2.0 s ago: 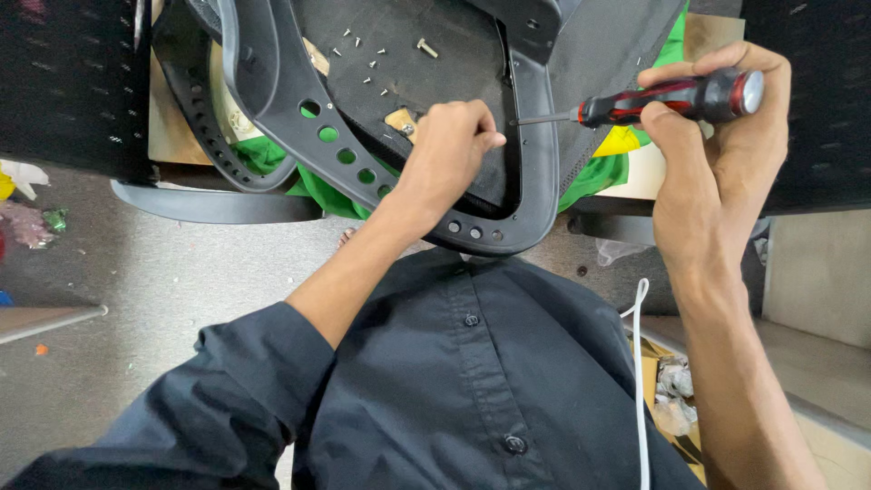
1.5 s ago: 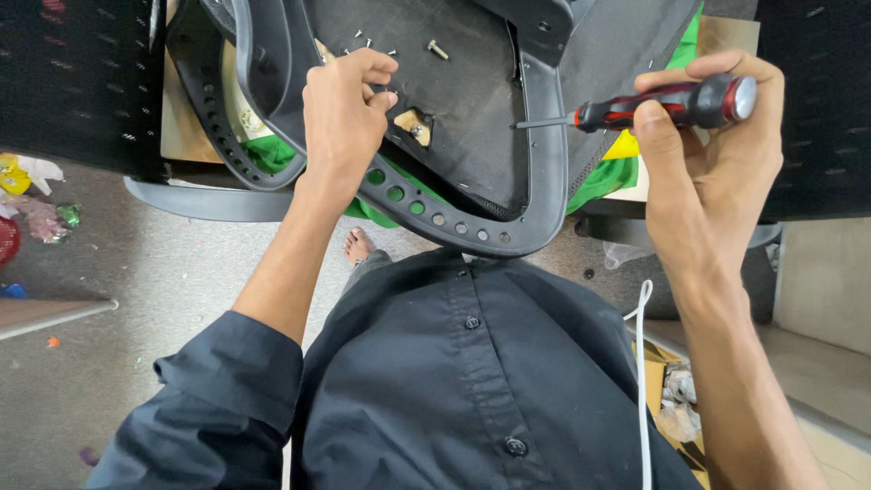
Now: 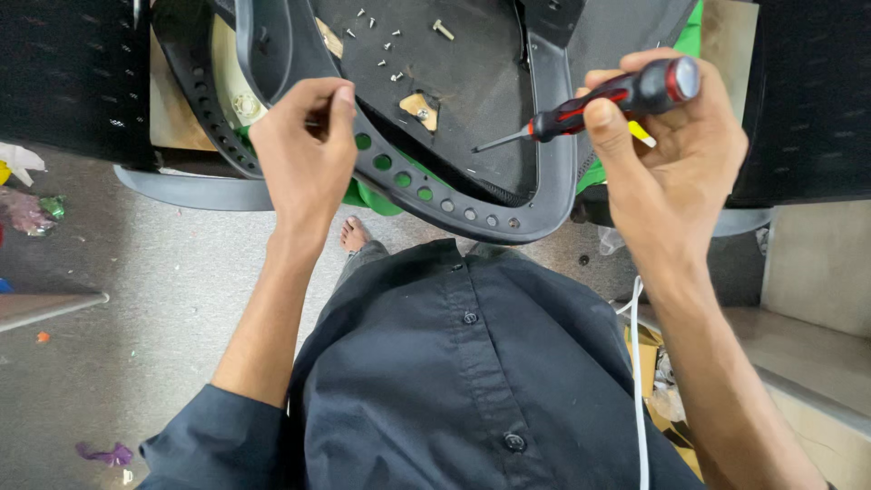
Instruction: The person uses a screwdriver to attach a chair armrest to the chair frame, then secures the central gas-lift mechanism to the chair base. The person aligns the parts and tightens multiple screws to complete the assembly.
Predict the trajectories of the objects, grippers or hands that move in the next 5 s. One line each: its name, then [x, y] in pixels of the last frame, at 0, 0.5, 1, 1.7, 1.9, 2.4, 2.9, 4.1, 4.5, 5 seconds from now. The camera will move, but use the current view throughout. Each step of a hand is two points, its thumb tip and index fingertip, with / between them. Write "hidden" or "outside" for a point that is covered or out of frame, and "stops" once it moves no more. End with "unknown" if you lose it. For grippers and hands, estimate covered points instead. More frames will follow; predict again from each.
black and red screwdriver: [606, 105] [475, 66] [415, 20] outside outside [377, 35] [396, 48] [342, 64] [366, 68] [318, 40]
gray perforated armrest frame: [397, 180] [400, 174] [424, 170] [426, 171] [429, 169] [428, 171] [436, 171] [435, 171] [437, 178] [346, 186]
left hand: [343, 93]/[347, 88] [361, 123]/[348, 111] [388, 127]/[381, 106] [394, 124]/[390, 105] [393, 122]/[389, 101] [396, 126]/[396, 106] [402, 127]/[401, 110] [403, 123]/[406, 110] [393, 121]/[332, 81] [343, 110]/outside
right hand: [593, 108]/[631, 66] [445, 89]/[477, 37] [385, 47]/outside [379, 27]/outside [371, 34]/outside [391, 92]/[347, 44] outside/[396, 81] [328, 24]/[337, 68] [350, 32]/[373, 91] [299, 33]/[326, 32]

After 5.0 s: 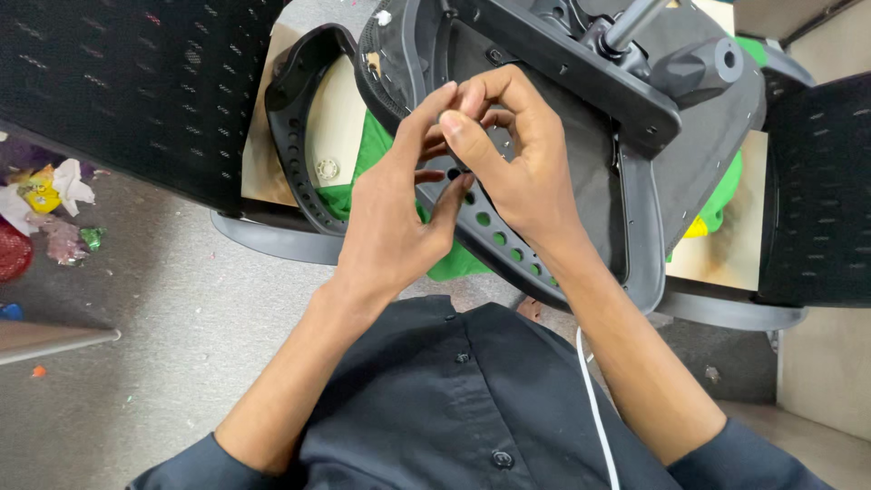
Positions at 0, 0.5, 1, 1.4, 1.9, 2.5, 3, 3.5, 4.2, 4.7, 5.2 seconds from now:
black and red screwdriver: [460, 129] [372, 165] [361, 146] [359, 149] [352, 144] [360, 129] [360, 141] [363, 139] [356, 135] [369, 144] [356, 133]
gray perforated armrest frame: [494, 241] [494, 241] [479, 274] [457, 259] [451, 260] [456, 263] [458, 263] stops
left hand: [462, 183]/[450, 84] [386, 177]/[382, 147] [393, 147]/[362, 137] [393, 156]/[353, 80] [371, 145]/[348, 123] [402, 119]/[349, 87] [390, 154]/[365, 124] [402, 142]/[362, 75] [399, 140]/[350, 119] [385, 160]/[372, 97] [402, 138]/[354, 94]
right hand: [449, 124]/[464, 123] [455, 205]/[461, 175] [430, 204]/[437, 206] [425, 209]/[435, 221] [426, 214]/[427, 210] [427, 212]/[426, 207] [429, 213]/[429, 206] [432, 209]/[431, 204] stops

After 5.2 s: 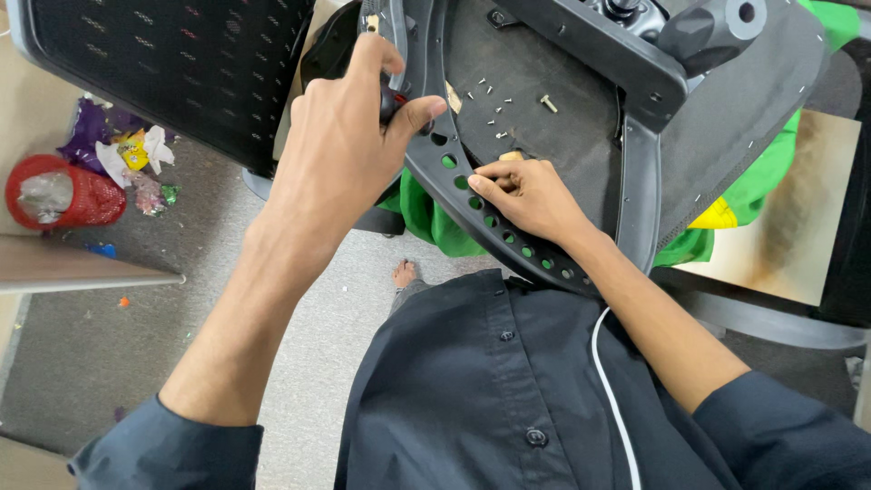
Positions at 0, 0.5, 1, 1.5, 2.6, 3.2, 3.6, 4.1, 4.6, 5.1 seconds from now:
black and red screwdriver: [392, 103] [395, 103] [392, 106] [377, 106] [393, 100] [382, 99] [374, 104] [382, 95] stops
left hand: [433, 107]/[390, 67] [419, 112]/[396, 71] [404, 124]/[381, 19] [411, 100]/[371, 86] [410, 110]/[392, 26] [403, 105]/outside [399, 84]/[357, 47] [407, 97]/[366, 14] [402, 71]/[371, 76] [399, 42]/[358, 63]
right hand: [474, 183]/[475, 178] [473, 183]/[475, 178] [475, 182]/[474, 178] [474, 183]/[476, 178] [476, 183]/[476, 177] [476, 181]/[475, 177] [474, 183]/[474, 179] [475, 182]/[474, 179] [476, 174]/[480, 166] [456, 132]/[452, 116]

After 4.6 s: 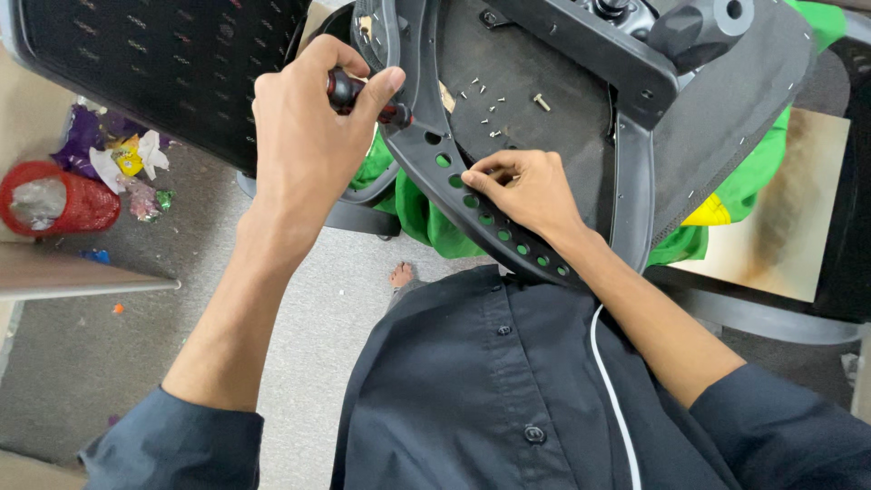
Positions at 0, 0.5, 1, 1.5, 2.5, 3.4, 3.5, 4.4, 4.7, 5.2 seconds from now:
black and red screwdriver: [367, 99] [370, 95] [363, 92] [366, 88] [344, 78] [351, 93] [354, 92] [586, 152] [629, 190] [669, 188]
gray perforated armrest frame: [482, 222] [484, 220] [484, 220] [484, 220] [484, 220] [484, 220] [484, 220] [500, 213] [508, 207] [551, 237]
small silver screw: hidden [446, 129] [444, 132] [441, 131] hidden [565, 123] stops
left hand: [393, 74]/[362, 78] [390, 45]/[349, 66] [389, 78]/[348, 9] [381, 98]/[367, 29] [337, 41]/[306, 51] [346, 73]/[320, 74] [356, 71]/[325, 68] [442, 57]/[385, 21] [439, 91]/[426, 84] [481, 146]/[477, 153]
right hand: [468, 176]/[472, 169] [448, 134]/[444, 119] [447, 135]/[450, 126] [445, 135]/[449, 124] [468, 126]/[471, 117] [553, 115]/[550, 114] [549, 124]/[545, 122] [593, 170]/[585, 147] [627, 205]/[630, 183] [664, 211]/[673, 191]

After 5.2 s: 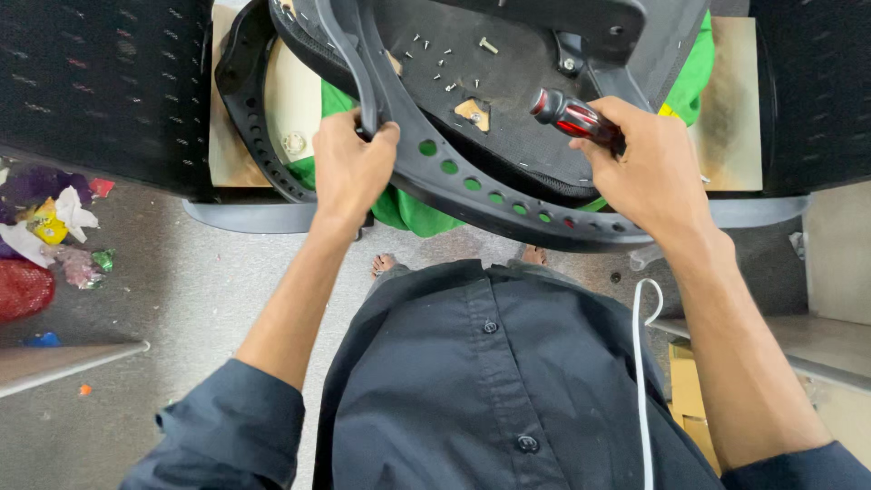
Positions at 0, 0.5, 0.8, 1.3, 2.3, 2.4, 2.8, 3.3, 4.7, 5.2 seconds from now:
black and red screwdriver: [578, 120] [622, 124] [641, 125] [588, 84] [550, 80] [545, 77] [533, 20] outside outside outside
gray perforated armrest frame: [490, 199] [606, 241] [634, 264] [604, 277] [603, 280] [604, 280] [607, 287] [608, 291] [611, 297] [612, 298]
left hand: [389, 127]/[388, 136] [495, 176]/[486, 167] [532, 208]/[519, 189] [547, 242]/[531, 225] [500, 113]/[481, 100] [497, 113]/[475, 106] [501, 120]/[468, 109] [502, 125]/[466, 114] stops
right hand: [580, 144]/[583, 122] [619, 150]/[632, 137] [621, 147]/[652, 159] [572, 101]/[597, 49] [548, 93]/[555, 48] [540, 94]/[545, 56] [548, 38]/[538, 46] [554, 9]/outside outside/[534, 30] outside/[517, 16]

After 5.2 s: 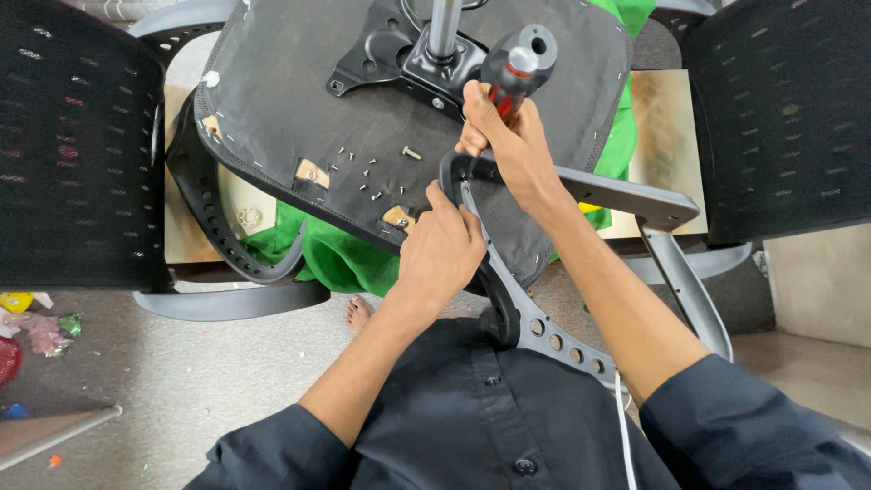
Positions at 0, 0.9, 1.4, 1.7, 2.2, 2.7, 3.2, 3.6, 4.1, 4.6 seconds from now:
black and red screwdriver: [506, 98] [493, 111] [500, 112] [497, 115] [490, 119] [481, 117] [481, 138] [491, 119] [513, 116] [516, 114]
right hand: [472, 90]/[473, 121] [490, 71]/[485, 116] [501, 77]/[491, 118] [513, 75]/[486, 116] [508, 77]/[480, 116] [497, 82]/[470, 106] [482, 105]/[471, 152] [508, 65]/[492, 98] [538, 62]/[520, 93] [537, 57]/[513, 112]

